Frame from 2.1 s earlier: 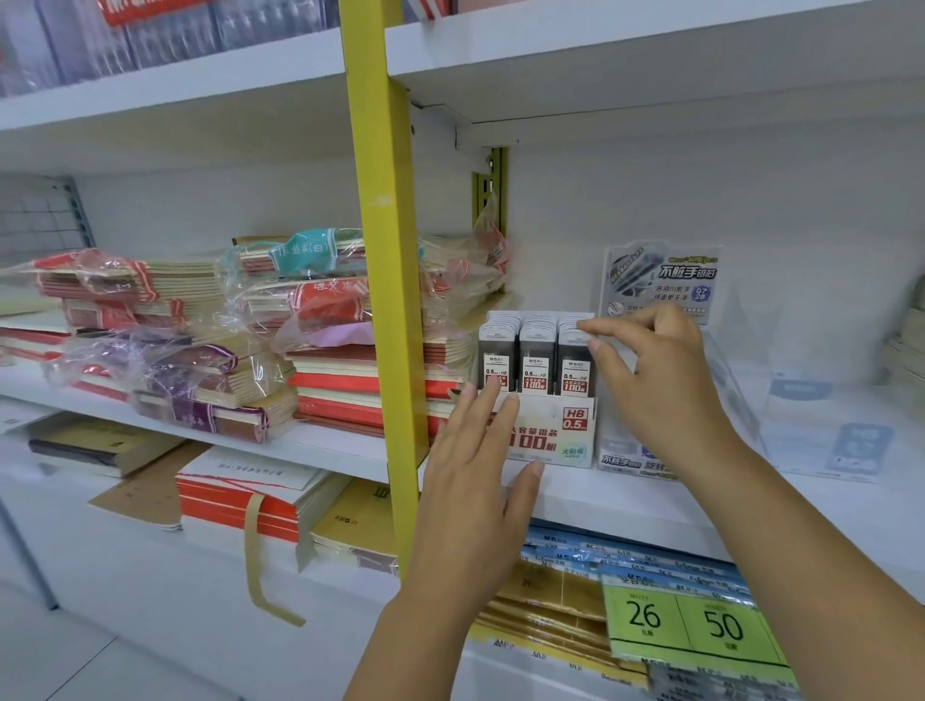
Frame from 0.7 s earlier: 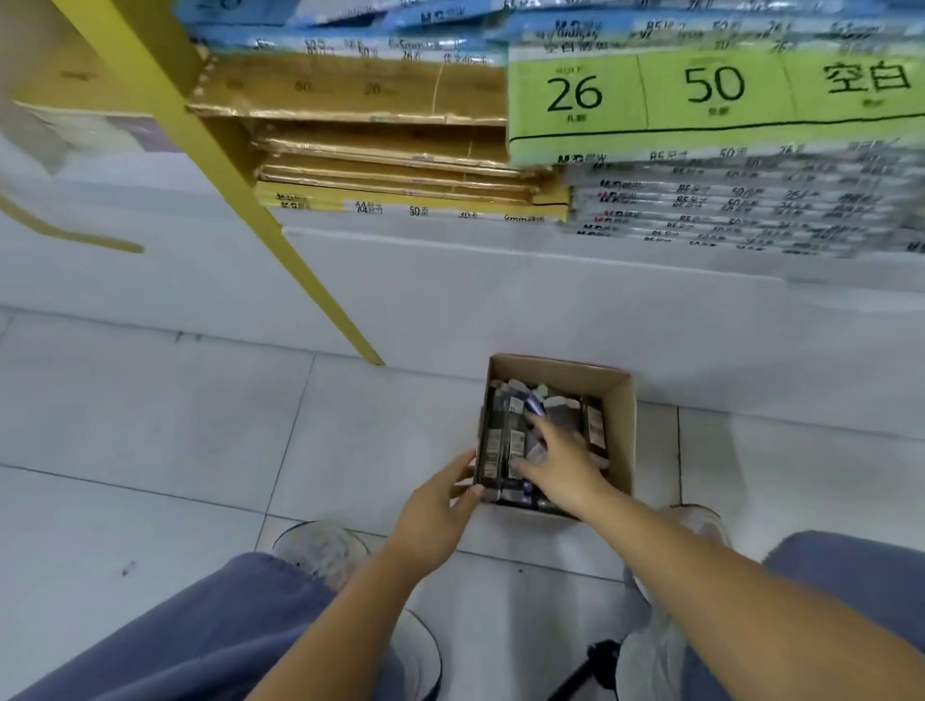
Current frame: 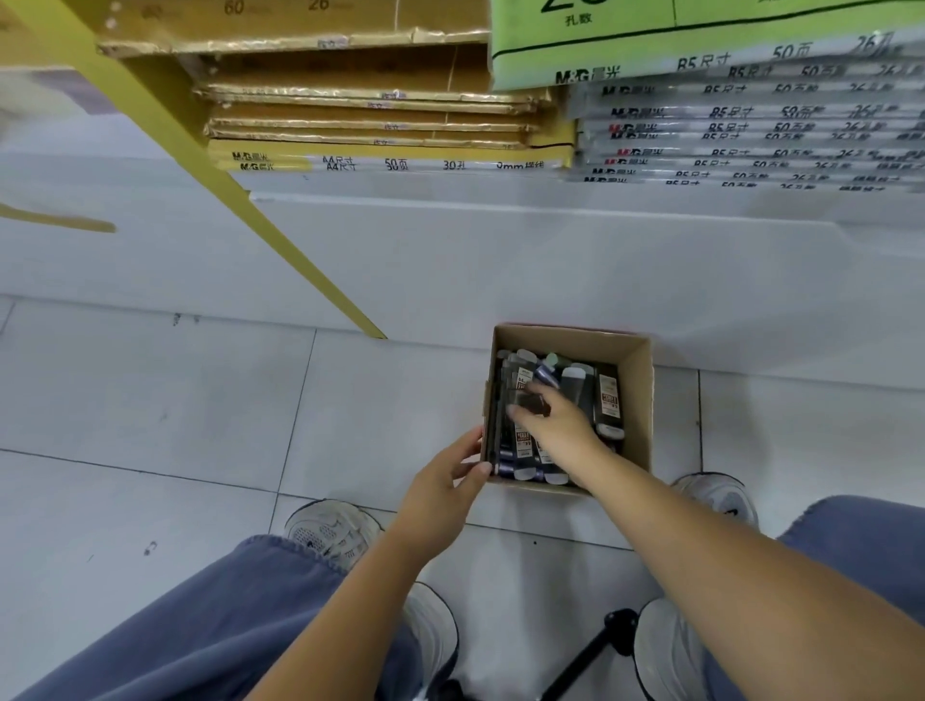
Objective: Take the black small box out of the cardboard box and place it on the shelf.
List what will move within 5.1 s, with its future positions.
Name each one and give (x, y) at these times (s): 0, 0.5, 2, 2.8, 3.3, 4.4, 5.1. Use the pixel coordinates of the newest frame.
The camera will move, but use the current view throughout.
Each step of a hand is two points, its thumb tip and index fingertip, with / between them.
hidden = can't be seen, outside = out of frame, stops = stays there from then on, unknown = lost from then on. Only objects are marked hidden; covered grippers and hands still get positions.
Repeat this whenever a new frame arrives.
black pencil lead case: hidden hidden (565, 391) hidden hidden outside hidden
left hand: (483, 462)/(486, 420) (483, 461)/(488, 419) (523, 431)/(522, 382) unknown
right hand: (508, 405)/(523, 378) (504, 422)/(521, 375) (532, 409)/(535, 366) unknown

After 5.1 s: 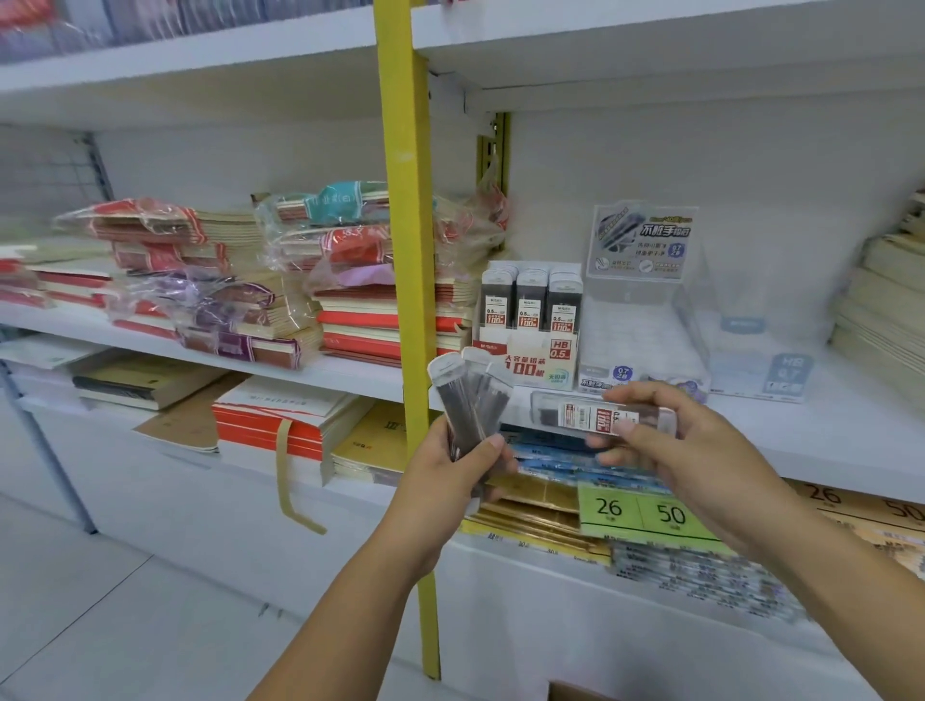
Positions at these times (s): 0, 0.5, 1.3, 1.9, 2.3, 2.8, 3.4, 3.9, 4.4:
black pencil lead case: (601, 418) (544, 264) (494, 301) (494, 301) (494, 301) hidden hidden hidden hidden
black pencil lead case: (490, 408) (437, 370) (459, 363) (505, 363) (511, 369) (502, 282) (486, 315) (484, 299) (484, 299)
black pencil lead case: (474, 402) (432, 368) (453, 362) (483, 367) (491, 384) (437, 378) (427, 372) (467, 383) (494, 356)
black pencil lead case: (457, 409) (423, 369) (446, 365) (473, 372) (467, 372) (419, 368) (409, 361) (449, 363) (456, 365)
black pencil lead case: hidden hidden hidden (458, 392) (446, 394) (396, 385) (386, 379) (420, 383) (431, 386)
left hand: (496, 433)/(491, 414) (453, 398)/(449, 389) (484, 391)/(469, 374) (495, 392)/(496, 376) (475, 391)/(481, 370) (426, 377)/(428, 360) (418, 371)/(419, 353) (449, 374)/(463, 364) (445, 378)/(456, 357)
right hand: (613, 421)/(601, 397) (550, 257)/(561, 226) (532, 308)/(522, 284) (512, 355)/(532, 322) (515, 333)/(535, 316) (532, 280)/(523, 232) (504, 294)/(504, 267) (474, 345)/(469, 318) (500, 320)/(505, 296)

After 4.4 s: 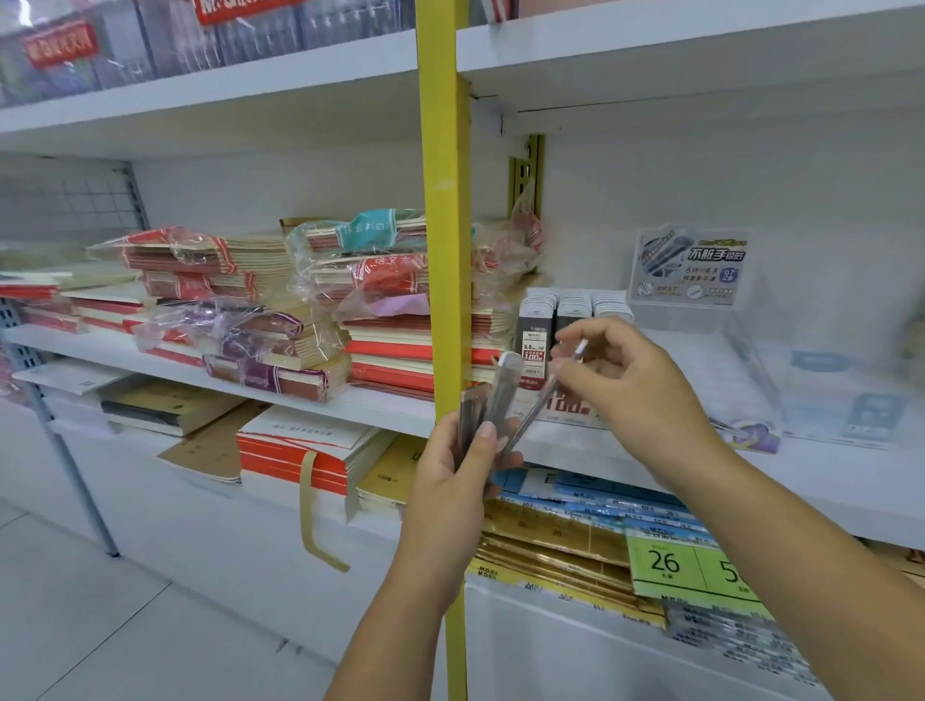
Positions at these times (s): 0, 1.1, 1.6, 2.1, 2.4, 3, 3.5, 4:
black pencil lead case: (543, 399) (532, 345) (532, 331) (532, 331) hidden hidden hidden hidden
black pencil lead case: (499, 406) (475, 405) (522, 403) (545, 383) (560, 316) (528, 354) (536, 353) hidden
black pencil lead case: (471, 429) (447, 425) (473, 432) (466, 433) (459, 433) (476, 431) (535, 435) (552, 381)
left hand: (486, 420)/(499, 397) (462, 411)/(471, 396) (493, 421)/(502, 405) (495, 431)/(500, 412) (471, 429)/(487, 409) (488, 432)/(500, 422) (523, 454)/(511, 406) (509, 404)/(504, 374)
right hand: (549, 358)/(554, 332) (552, 320)/(539, 279) (540, 364)/(535, 343) (557, 346)/(564, 308) (571, 302)/(585, 273) (549, 341)/(531, 325) (577, 431)/(554, 394) (545, 391)/(532, 293)

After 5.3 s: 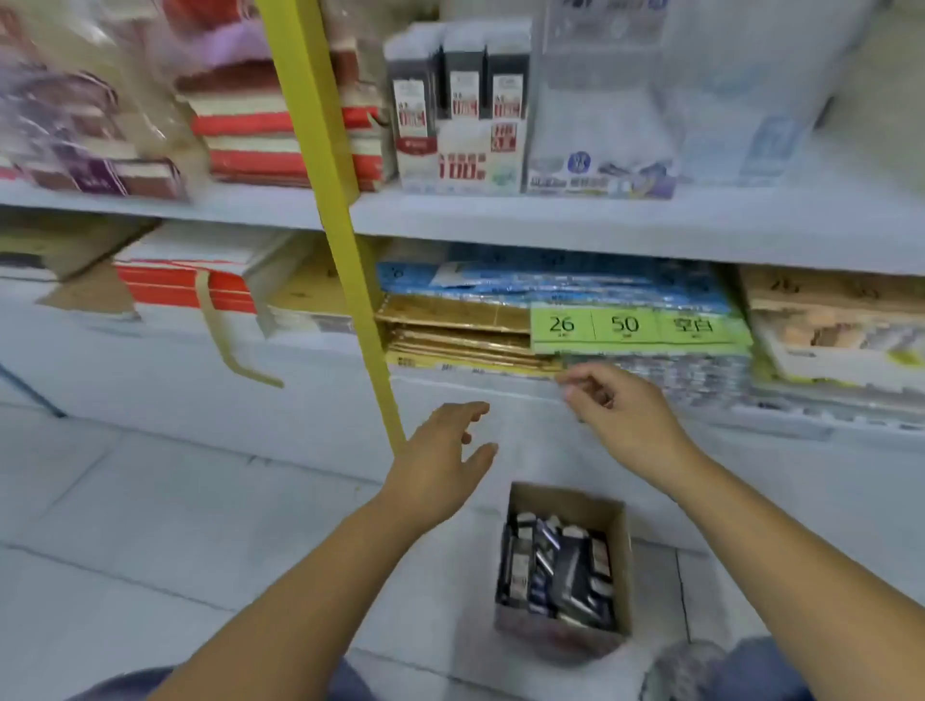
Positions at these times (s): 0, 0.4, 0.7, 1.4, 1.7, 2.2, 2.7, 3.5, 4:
black pencil lead case: hidden hidden hidden (559, 559) (564, 554) (562, 510) (538, 381) (487, 190) (449, 229)
black pencil lead case: (569, 567) (568, 558) (564, 557) (547, 554) (545, 547) (532, 504) (493, 381) (393, 201) (333, 202)
black pencil lead case: hidden hidden hidden hidden hidden hidden (512, 409) (426, 248) (349, 245)
black pencil lead case: hidden hidden hidden hidden hidden hidden (521, 418) (434, 255) (349, 255)
black pencil lead case: hidden hidden hidden hidden hidden hidden (529, 429) (441, 261) (349, 264)
left hand: (492, 441)/(485, 400) (506, 582)/(493, 552) (502, 594)/(505, 567) (503, 595)/(508, 562) (503, 593)/(508, 561) (523, 525)/(521, 516) (514, 380)/(540, 363) (427, 223)/(447, 211) (370, 210)/(379, 226)
right hand: (562, 388)/(553, 382) (562, 565)/(565, 532) (552, 566)/(593, 532) (554, 584)/(570, 535) (549, 577)/(560, 536) (533, 536)/(545, 496) (522, 403)/(508, 336) (484, 209)/(458, 195) (468, 243)/(424, 181)

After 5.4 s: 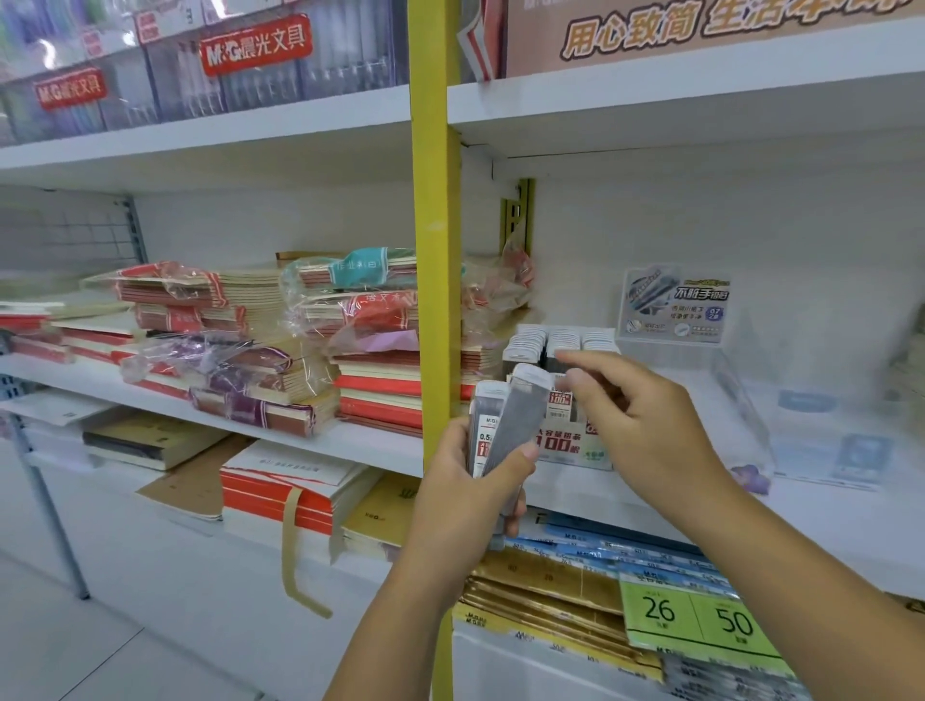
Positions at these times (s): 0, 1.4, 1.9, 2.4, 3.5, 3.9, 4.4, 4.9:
black pencil lead case: (516, 426) (606, 347) (560, 384) (561, 385) hidden hidden hidden hidden
black pencil lead case: (486, 434) (465, 442) (477, 440) (518, 439) (566, 392) (574, 379) (574, 379) hidden
black pencil lead case: hidden hidden hidden (482, 443) (482, 465) (493, 463) (534, 440) (575, 375)
black pencil lead case: hidden hidden hidden hidden hidden (474, 451) (500, 451) (470, 461)
left hand: (533, 441)/(513, 430) (493, 424)/(494, 453) (498, 437)/(499, 448) (528, 441)/(520, 438) (493, 449)/(506, 454) (506, 445)/(512, 434) (535, 449)/(538, 434) (480, 441)/(499, 430)
right hand: (570, 372)/(554, 344) (616, 326)/(639, 299) (562, 360)/(565, 331) (573, 363)/(554, 347) (574, 360)/(575, 341) (585, 374)/(575, 340) (553, 397)/(547, 373) (595, 346)/(592, 323)

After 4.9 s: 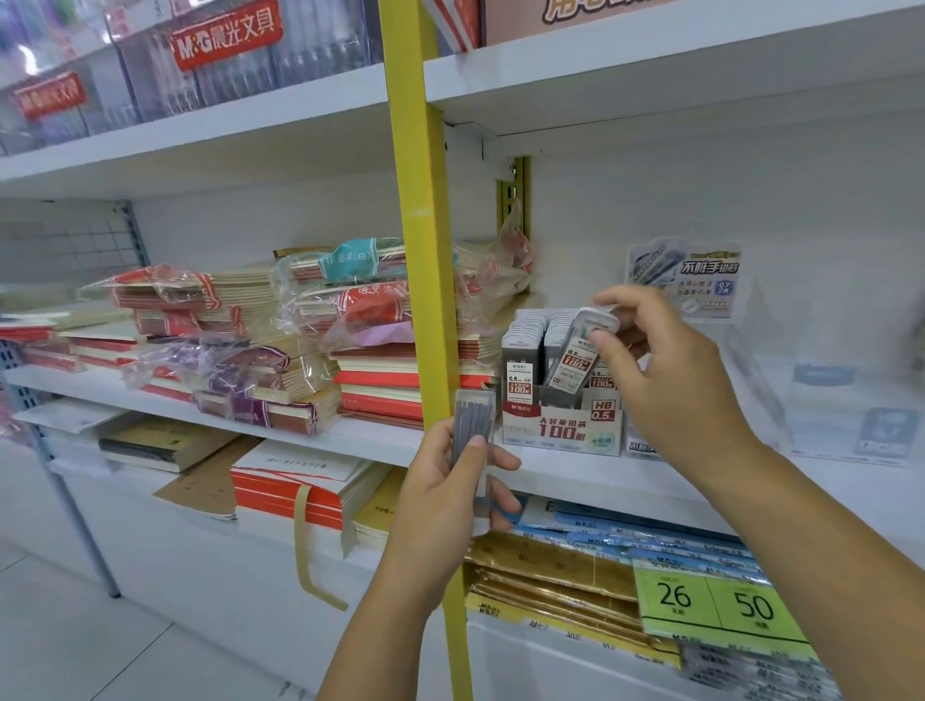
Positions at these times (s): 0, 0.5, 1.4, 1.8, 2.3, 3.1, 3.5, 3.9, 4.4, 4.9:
black pencil lead case: (577, 360) (563, 376) (560, 376) (560, 376) (560, 376) (560, 376) (560, 376) (560, 376) hidden hidden
black pencil lead case: (473, 452) (474, 456) (553, 443) (573, 468) (657, 321) (602, 371) (601, 374) (601, 374) hidden hidden
left hand: (481, 432)/(499, 420) (484, 441)/(497, 421) (558, 463)/(556, 436) (544, 448)/(524, 423) (565, 423)/(552, 366) (570, 440)/(559, 375) (561, 508)/(553, 441) outside outside outside
right hand: (595, 329)/(591, 304) (576, 354)/(570, 329) (599, 401)/(603, 392) (589, 467)/(588, 440) (659, 314)/(711, 260) (619, 352)/(615, 321) (670, 375)/(656, 322) outside outside outside

